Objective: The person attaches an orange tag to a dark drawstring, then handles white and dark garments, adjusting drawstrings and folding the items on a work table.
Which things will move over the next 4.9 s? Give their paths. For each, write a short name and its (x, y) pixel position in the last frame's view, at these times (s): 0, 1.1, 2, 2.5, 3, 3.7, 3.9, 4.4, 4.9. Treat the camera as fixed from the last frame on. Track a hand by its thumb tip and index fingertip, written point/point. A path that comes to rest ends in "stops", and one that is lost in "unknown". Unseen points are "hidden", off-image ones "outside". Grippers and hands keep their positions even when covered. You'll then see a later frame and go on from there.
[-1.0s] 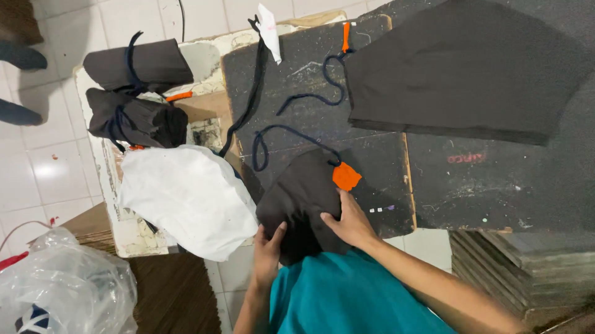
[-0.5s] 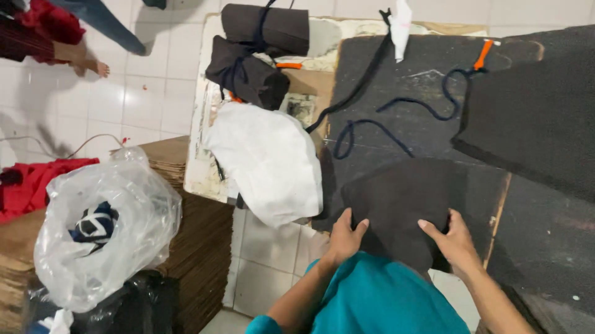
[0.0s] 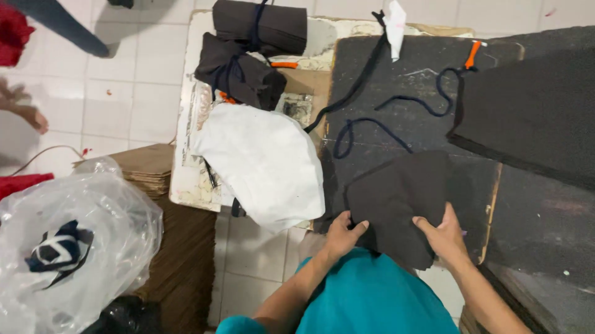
stack of dark fabric pieces: (398, 206) (355, 202) (399, 196) (435, 213) (435, 227) (413, 221) (428, 223) (407, 209) (407, 209)
navy drawstring with orange tag: (370, 122) (370, 122) (365, 156) (375, 167) (388, 172) (357, 162) (373, 201) (424, 242) (423, 249)
left hand: (372, 221)/(358, 211) (364, 210)/(352, 198) (402, 225)/(378, 186) (414, 238)/(412, 194) (418, 220)/(423, 212) (406, 194)/(392, 189) (422, 236)/(407, 235) (430, 290)/(409, 290) (421, 253)/(422, 256)
right hand: (411, 218)/(428, 205) (370, 251)/(360, 221) (432, 233)/(433, 238) (428, 242)/(420, 243) (432, 224)/(445, 221) (436, 249)/(428, 263) (439, 241)/(424, 250) (427, 243)/(422, 253) (443, 262)/(437, 265)

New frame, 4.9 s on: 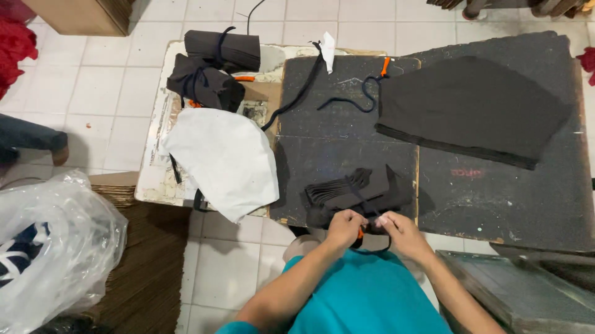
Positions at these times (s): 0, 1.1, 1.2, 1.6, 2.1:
navy drawstring with orange tag: (365, 218) (363, 193) (365, 198) (357, 196) (348, 184)
left hand: (362, 220)/(365, 224) (354, 213)/(358, 198) (353, 213)/(361, 198) (357, 210)/(352, 209) (341, 163)/(346, 172)
right hand: (378, 220)/(375, 226) (370, 208)/(364, 212) (367, 211)/(363, 215) (364, 207)/(370, 218) (378, 199)/(373, 205)

